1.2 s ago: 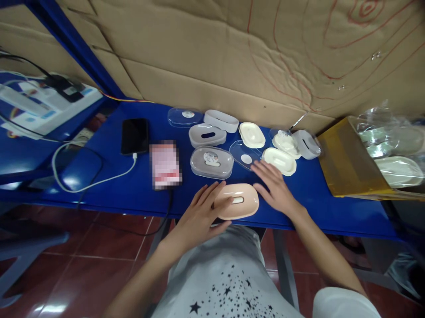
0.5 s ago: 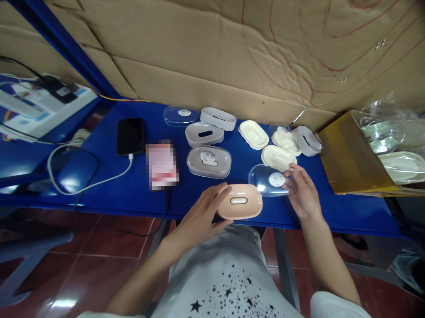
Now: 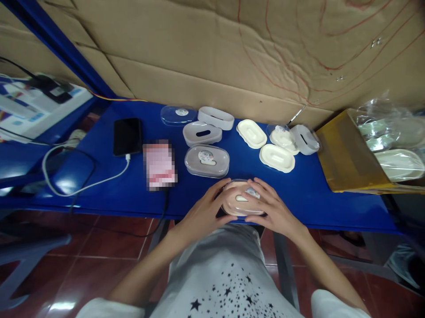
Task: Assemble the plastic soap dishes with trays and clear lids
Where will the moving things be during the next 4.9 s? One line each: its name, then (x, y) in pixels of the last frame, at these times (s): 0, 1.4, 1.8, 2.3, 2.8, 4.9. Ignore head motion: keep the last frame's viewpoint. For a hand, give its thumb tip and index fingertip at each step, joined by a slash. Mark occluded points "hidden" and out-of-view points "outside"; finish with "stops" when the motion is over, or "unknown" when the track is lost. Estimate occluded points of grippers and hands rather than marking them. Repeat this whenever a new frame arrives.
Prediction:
peach soap dish: (242, 199) (241, 205) (249, 168) (243, 143) stops
clear oval lid with sticker: (245, 195) (244, 202) (250, 167) (244, 141) stops
cream oval tray: (277, 158) (277, 158) (277, 158) (275, 174) (230, 188) hidden
grey slotted soap dish: (305, 139) (305, 139) (305, 139) (305, 139) (306, 139) (238, 194)
clear oval lid with sticker: (280, 134) (280, 134) (280, 134) (280, 134) (280, 134) (285, 170)
grey soap dish with clear lid: (207, 161) (207, 161) (207, 161) (212, 154) stops
left hand: (236, 216)/(240, 189) (234, 220)/(239, 189) (211, 187)/(214, 170) (232, 192)/(235, 167) (218, 205)/(224, 194) (223, 209)/(225, 182)
right hand: (247, 218)/(242, 196) (248, 223)/(236, 209) (250, 186)/(247, 167) (275, 196)/(269, 182) (301, 149)/(302, 142) (285, 187)/(294, 171)

